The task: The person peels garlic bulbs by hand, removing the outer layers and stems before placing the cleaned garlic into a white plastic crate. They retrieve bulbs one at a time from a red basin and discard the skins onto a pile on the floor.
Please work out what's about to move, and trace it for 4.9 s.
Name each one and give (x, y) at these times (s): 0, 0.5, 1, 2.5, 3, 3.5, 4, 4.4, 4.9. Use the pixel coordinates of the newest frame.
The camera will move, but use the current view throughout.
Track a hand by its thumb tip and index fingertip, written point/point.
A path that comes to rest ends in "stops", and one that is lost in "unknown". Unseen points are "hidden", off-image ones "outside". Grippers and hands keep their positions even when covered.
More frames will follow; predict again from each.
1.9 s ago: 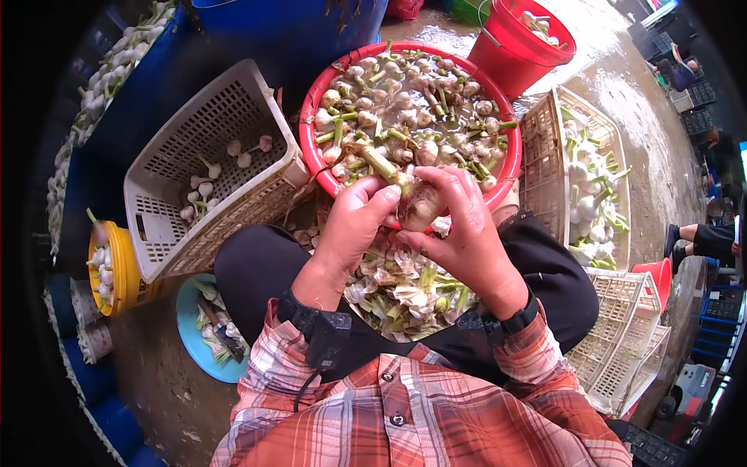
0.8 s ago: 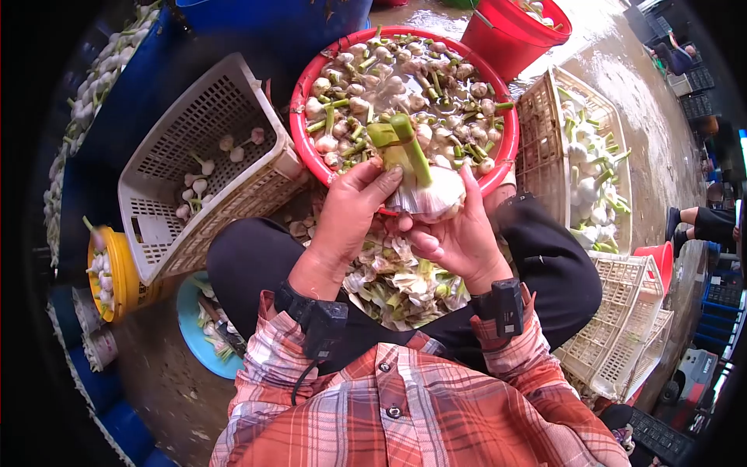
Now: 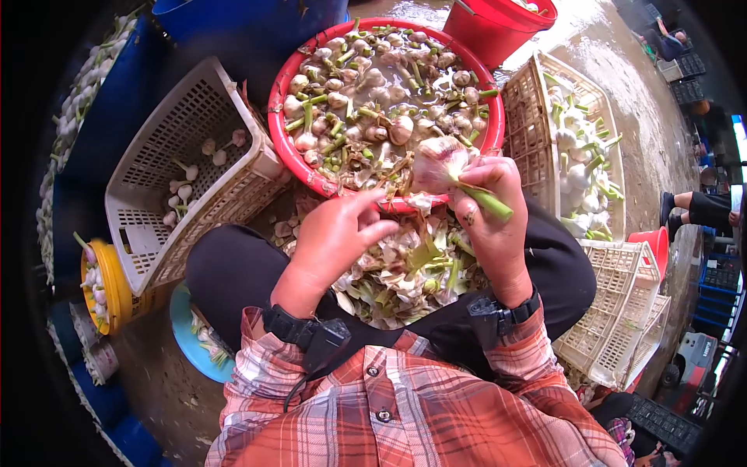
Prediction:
garlic bulb with green stem: (444, 167) (401, 191) (430, 190) (339, 180) (411, 19) outside hidden hidden hidden
garlic bulb with green stem: (400, 128) (400, 128) (400, 128) (400, 128) (400, 128) (395, 125) (357, 152) (364, 206) (334, 208)
left hand: (393, 229)/(382, 200) (377, 184)/(373, 175) (278, 158)/(284, 150) (292, 143)/(351, 144) (371, 161)/(373, 139) (352, 158)/(361, 148) (354, 145)/(353, 140) (338, 175)/(363, 162) (321, 181)/(345, 157)
right hand: (461, 198)/(470, 179) (413, 223)/(415, 208) (461, 220)/(467, 213) (422, 239)/(422, 189) (491, 16)/(481, 26) (391, 125)/(402, 101) (369, 180)/(366, 125) (381, 224)/(363, 180) (355, 222)/(322, 190)

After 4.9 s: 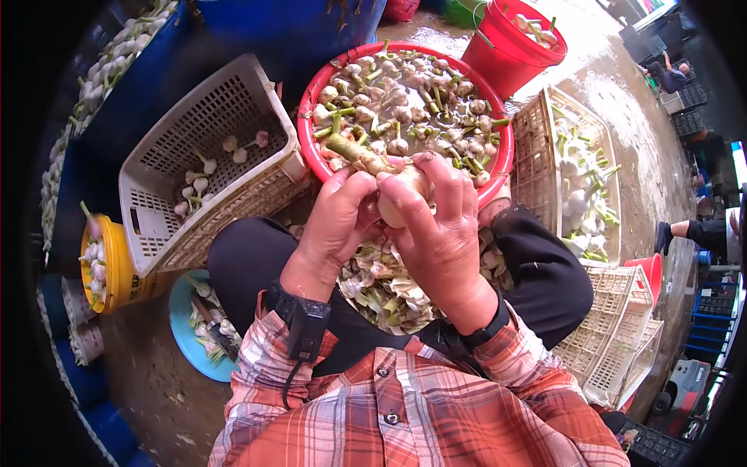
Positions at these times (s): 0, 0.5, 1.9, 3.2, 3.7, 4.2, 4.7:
garlic bulb with green stem: (399, 190) (419, 181) (445, 195) (446, 211) (455, 196) (426, 216) (398, 171)
left hand: (372, 176)/(391, 159) (390, 160)/(398, 151) (408, 197)/(414, 180) (421, 187)/(423, 182) (414, 258)/(422, 235) (405, 186)/(413, 193) (389, 180)/(387, 143)
right hand: (399, 214)/(384, 178) (402, 213)/(439, 153) (436, 224)/(445, 211) (469, 275)/(472, 271) (477, 263)/(482, 257) (459, 272)/(469, 267) (485, 251)/(499, 246)

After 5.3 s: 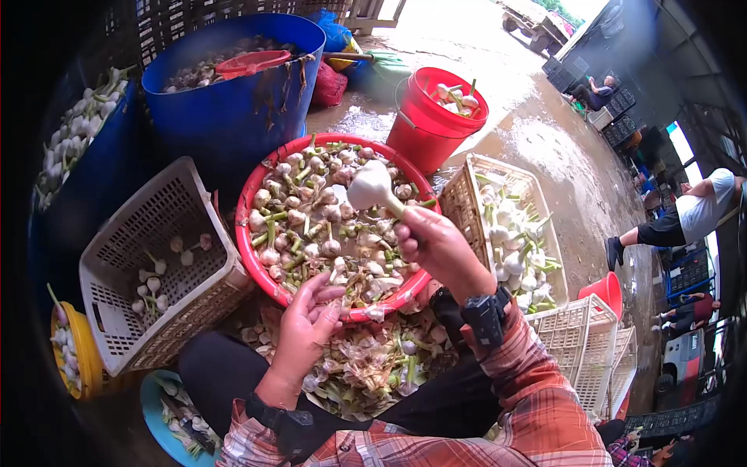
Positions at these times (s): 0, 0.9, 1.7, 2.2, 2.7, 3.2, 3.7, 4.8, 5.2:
garlic bulb with green stem: hidden (331, 222) (340, 312) (348, 322) (352, 316) (374, 306) (378, 295) (362, 306) (353, 312)
left hand: (337, 308)/(327, 273) (322, 299)/(328, 291) (321, 297)/(328, 299) (331, 310)/(339, 300) (329, 306)/(338, 296) (343, 302)/(348, 294) (304, 290)/(312, 286) (341, 316)/(339, 307) (312, 301)/(308, 302)
right hand: (409, 209)/(395, 214) (319, 228)/(326, 215) (353, 327)/(344, 298) (345, 348)/(356, 305) (353, 341)/(358, 299) (401, 277)/(356, 298) (404, 281)/(403, 278) (364, 330)/(361, 319) (370, 337)/(366, 327)

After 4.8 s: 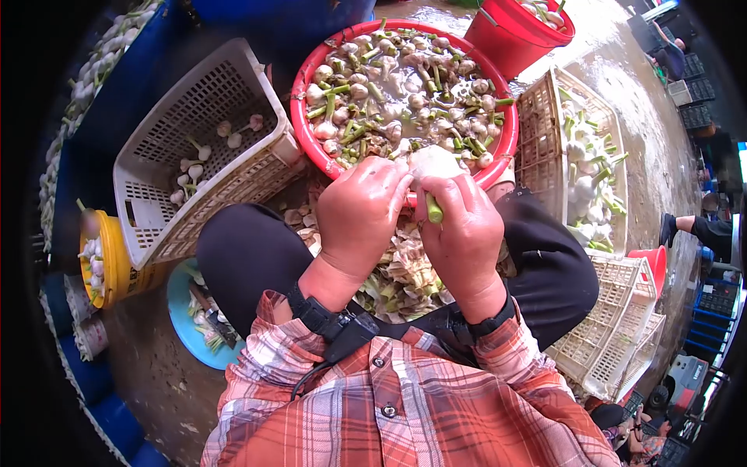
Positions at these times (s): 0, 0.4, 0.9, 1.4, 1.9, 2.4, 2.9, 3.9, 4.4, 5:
garlic bulb with green stem: (433, 170) (422, 176) (439, 188) (433, 218) (447, 180) (505, 71) hidden hidden hidden hidden
garlic bulb with green stem: hidden hidden hidden hidden hidden hidden hidden (409, 166) (414, 173) (417, 185)
left hand: (405, 180)/(404, 170) (373, 160)/(368, 159) (394, 170)/(392, 166) (417, 194)/(414, 191) (423, 173)/(427, 160) (414, 233)/(425, 225) (390, 192)/(391, 178) (384, 152)/(398, 148) (379, 170)/(396, 166) (399, 171)/(404, 166)
right hand: (431, 200)/(431, 184) (437, 210)/(437, 193) (469, 216)/(461, 210) (464, 245)/(459, 242) (493, 196)/(487, 182) (541, 93)/(530, 84) (405, 111)/(406, 102) (406, 193)/(419, 139) (456, 155)/(405, 166) (446, 166)/(420, 176)

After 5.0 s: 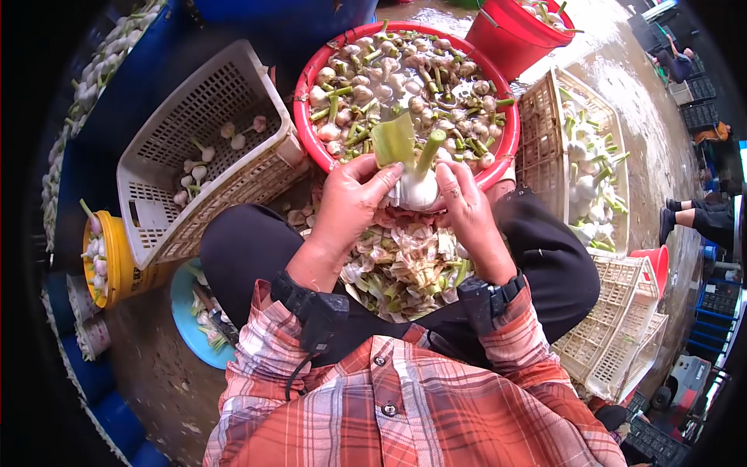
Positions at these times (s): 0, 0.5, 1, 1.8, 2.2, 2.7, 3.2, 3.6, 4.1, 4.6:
garlic bulb with green stem: (419, 184) (456, 164) (432, 180) (439, 194) (433, 192) (440, 203) (429, 177) (421, 172) (419, 203) (413, 197)
left hand: (401, 170)/(407, 166) (402, 202)/(400, 194) (407, 176)/(408, 167) (380, 160)/(374, 156) (401, 168)/(391, 167) (399, 203)/(401, 189) (446, 211)/(431, 143) (427, 184)/(421, 143) (417, 183)/(440, 190) (399, 160)/(414, 164)
right hand: (448, 166)/(422, 176) (489, 170)/(487, 168) (423, 197)/(436, 188) (462, 231)/(463, 213) (462, 228)/(465, 211) (492, 229)/(491, 220) (458, 182)/(451, 170) (461, 166)/(451, 156) (446, 163)/(452, 165) (430, 212)/(430, 196)

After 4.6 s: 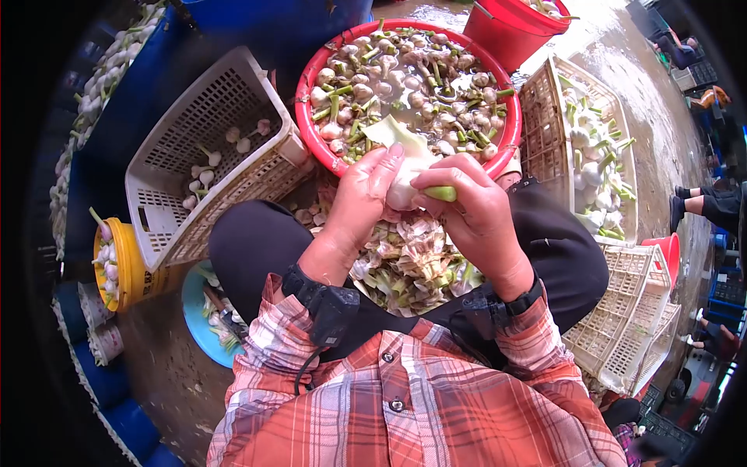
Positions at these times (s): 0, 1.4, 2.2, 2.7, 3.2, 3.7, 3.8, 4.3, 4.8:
garlic bulb with green stem: (409, 186) (457, 208) (446, 167) (442, 170) (448, 165) (455, 175) (449, 174) (449, 176) outside
left hand: (394, 150)/(410, 154) (434, 219)/(429, 205) (421, 180)/(431, 176) (409, 169)/(409, 172) (413, 171)/(414, 166) (405, 188)/(414, 139) (425, 204)/(427, 164) (436, 208)/(430, 172) (411, 189)/(410, 183)
right hand: (425, 200)/(423, 183) (456, 170)/(456, 168) (440, 194)/(456, 184) (438, 193)/(448, 191) (437, 191)/(451, 192) (491, 169)/(490, 174) (485, 169)/(485, 173) (484, 160)/(467, 161) (501, 20)/(497, 24)

